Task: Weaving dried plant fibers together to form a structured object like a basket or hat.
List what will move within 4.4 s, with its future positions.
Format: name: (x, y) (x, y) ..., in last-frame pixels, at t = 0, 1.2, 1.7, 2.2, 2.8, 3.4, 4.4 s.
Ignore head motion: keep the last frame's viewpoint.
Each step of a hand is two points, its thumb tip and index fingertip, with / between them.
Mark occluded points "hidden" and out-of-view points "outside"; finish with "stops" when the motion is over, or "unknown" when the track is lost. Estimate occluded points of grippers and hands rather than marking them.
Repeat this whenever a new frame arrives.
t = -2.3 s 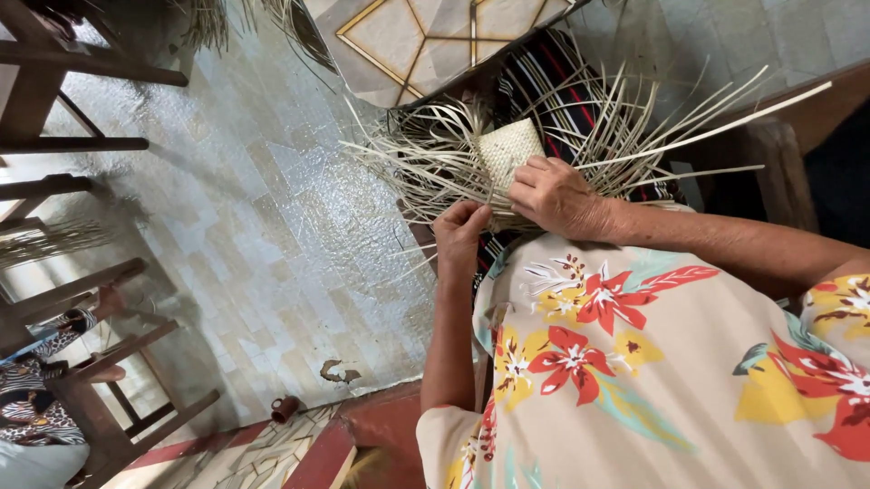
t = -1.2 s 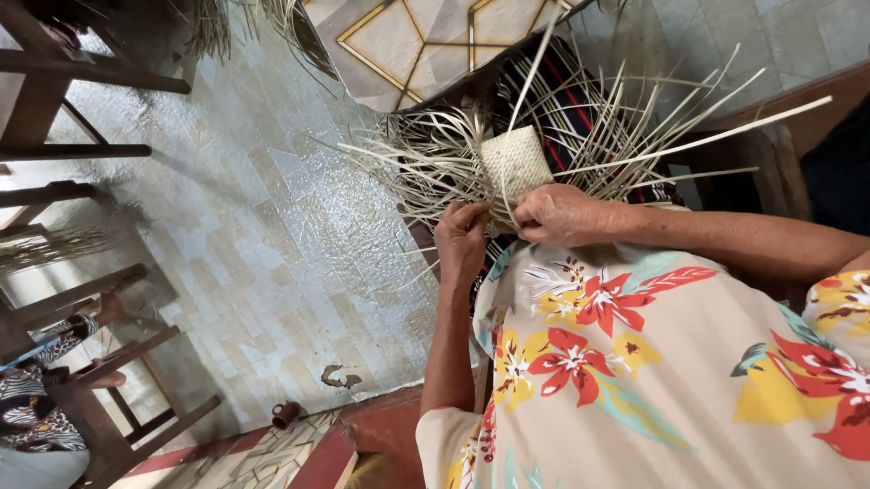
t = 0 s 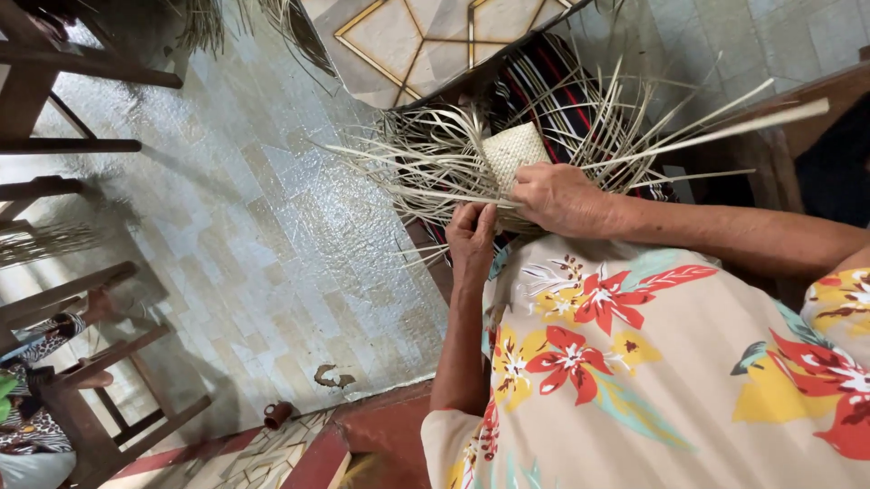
right hand: (517, 207)/(530, 204) (507, 206)/(504, 200) (498, 205)/(491, 194) (509, 207)/(515, 205) (536, 212)/(559, 224) (505, 193)/(505, 204) (511, 203)/(514, 199)

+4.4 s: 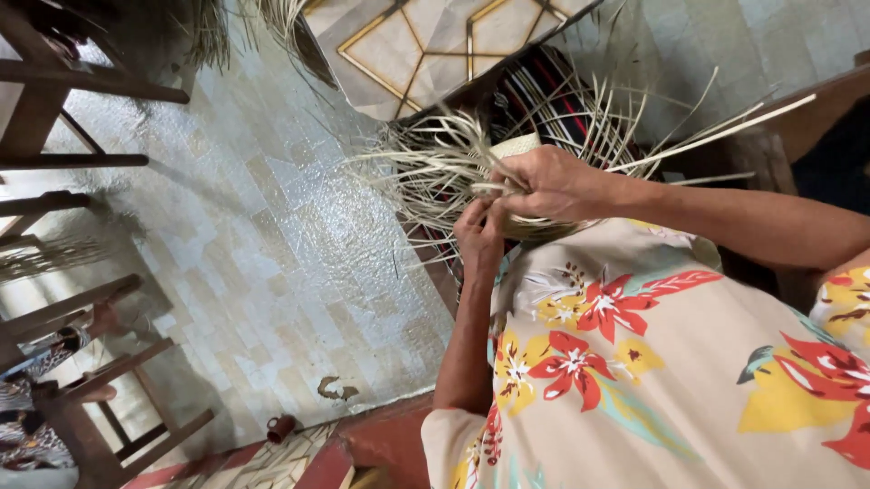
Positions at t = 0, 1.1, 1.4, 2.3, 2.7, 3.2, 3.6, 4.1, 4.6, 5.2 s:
left hand: (498, 198)/(504, 204) (505, 196)/(504, 209) (497, 194)/(499, 212) (491, 194)/(494, 218) (494, 187)/(493, 217) (502, 191)/(501, 209) (488, 188)/(495, 195) (392, 126)/(390, 129) (499, 182)/(496, 199) (503, 178)/(495, 193)
right hand: (509, 204)/(512, 200) (508, 195)/(507, 208) (496, 178)/(488, 176) (483, 187)/(474, 182) (528, 207)/(528, 205) (567, 213)/(564, 175) (547, 218)/(552, 195) (550, 215)/(555, 212) (542, 214)/(549, 213) (526, 177)/(523, 175)

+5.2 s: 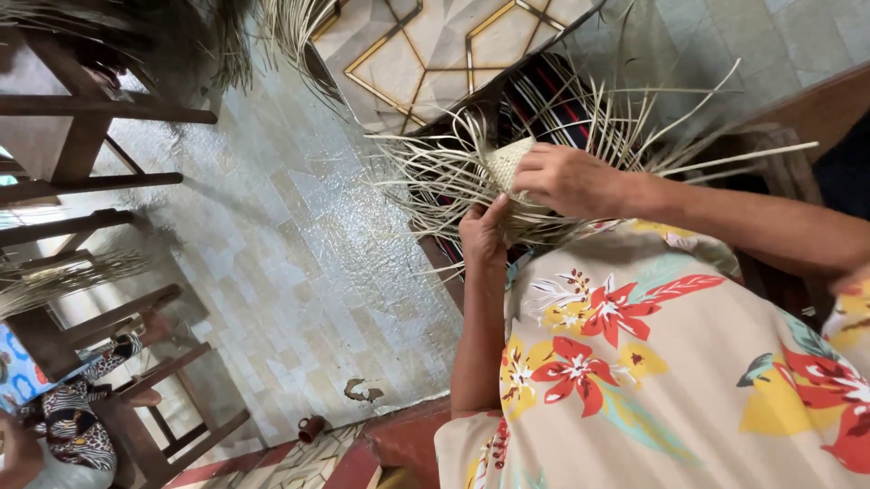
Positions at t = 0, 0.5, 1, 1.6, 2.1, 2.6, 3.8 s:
left hand: (504, 192)/(497, 207) (499, 191)/(487, 203) (499, 191)/(501, 211) (474, 197)/(481, 219) (469, 206)/(462, 202) (481, 226)/(483, 225) (490, 219)/(494, 216)
right hand: (526, 191)/(523, 189) (498, 190)/(487, 194) (498, 193)/(497, 189) (486, 327)/(467, 333) (505, 159)/(501, 135) (530, 211)/(504, 153) (487, 212)/(485, 212)

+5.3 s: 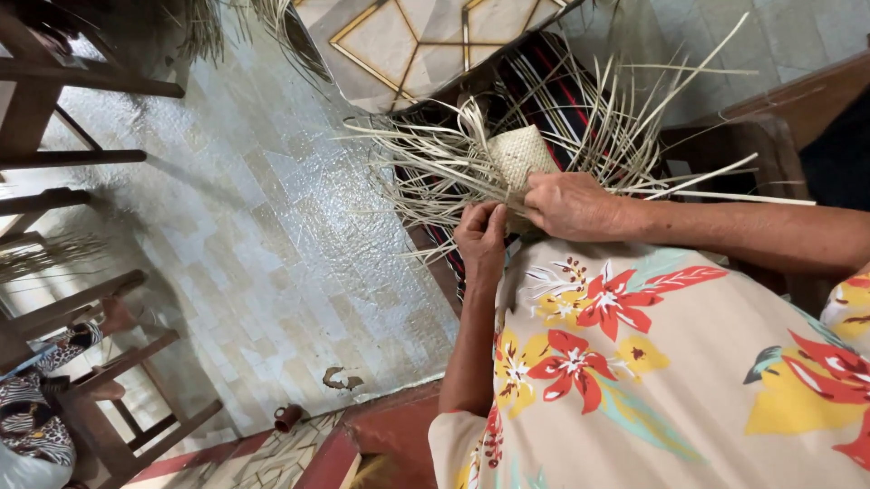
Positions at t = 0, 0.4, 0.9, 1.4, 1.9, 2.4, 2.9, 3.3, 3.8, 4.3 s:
right hand: (533, 210)/(542, 209) (513, 206)/(518, 214) (516, 214)/(511, 209) (520, 211)/(534, 205) (523, 208)/(520, 211) (507, 197)/(496, 190) (517, 228)/(517, 219) (525, 201)/(533, 193) (516, 208)/(537, 217) (504, 197)/(511, 203)

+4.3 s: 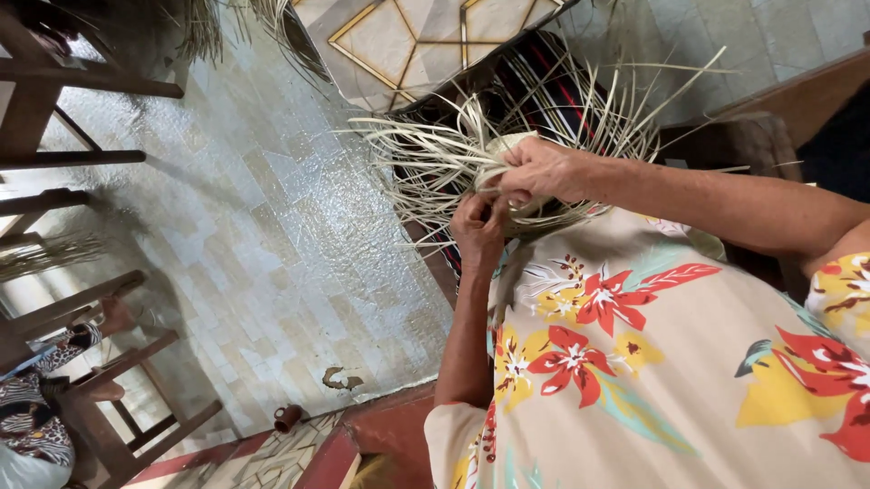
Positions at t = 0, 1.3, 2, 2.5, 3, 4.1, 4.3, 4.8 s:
left hand: (499, 193)/(499, 206) (497, 194)/(500, 189) (510, 186)/(505, 197) (504, 180)/(506, 188) (418, 138)/(425, 142) (495, 174)/(493, 185) (490, 180)/(485, 181) (491, 167)/(485, 201)
right hand: (501, 193)/(509, 200) (491, 188)/(482, 181) (578, 123)/(597, 96) (539, 216)/(549, 187) (545, 211)/(554, 209) (499, 181)/(487, 176) (496, 180)/(484, 174) (478, 236)/(481, 233)

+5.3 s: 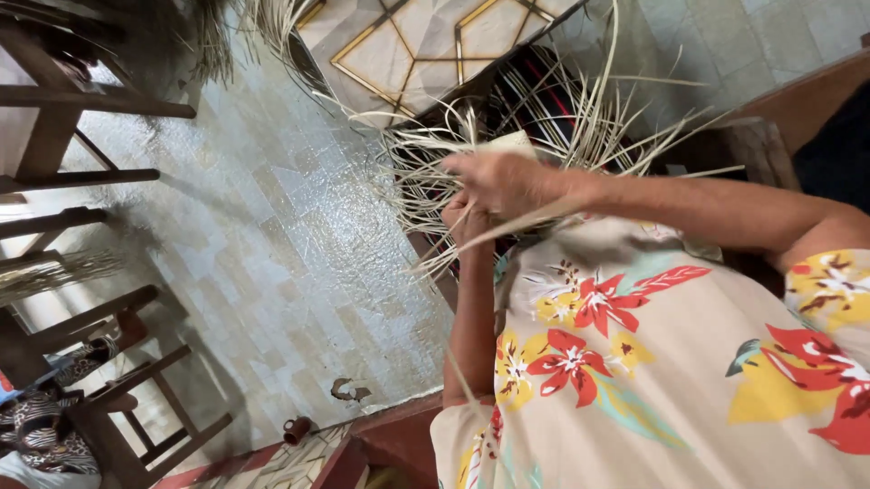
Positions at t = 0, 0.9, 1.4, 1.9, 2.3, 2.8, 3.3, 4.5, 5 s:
left hand: (467, 177)/(481, 196) (477, 196)/(467, 204) (476, 222)/(480, 221) (479, 215)/(481, 214) (477, 216)/(482, 213) (483, 211)/(489, 213) (490, 209)/(492, 209) (489, 206)/(495, 215) (496, 209)/(497, 216)
right hand: (463, 195)/(454, 193) (515, 199)/(506, 173) (516, 211)/(504, 185) (472, 217)/(470, 211) (469, 206)/(469, 200) (496, 244)/(505, 243) (514, 214)/(512, 215) (514, 214)/(533, 212) (507, 202)/(508, 215)

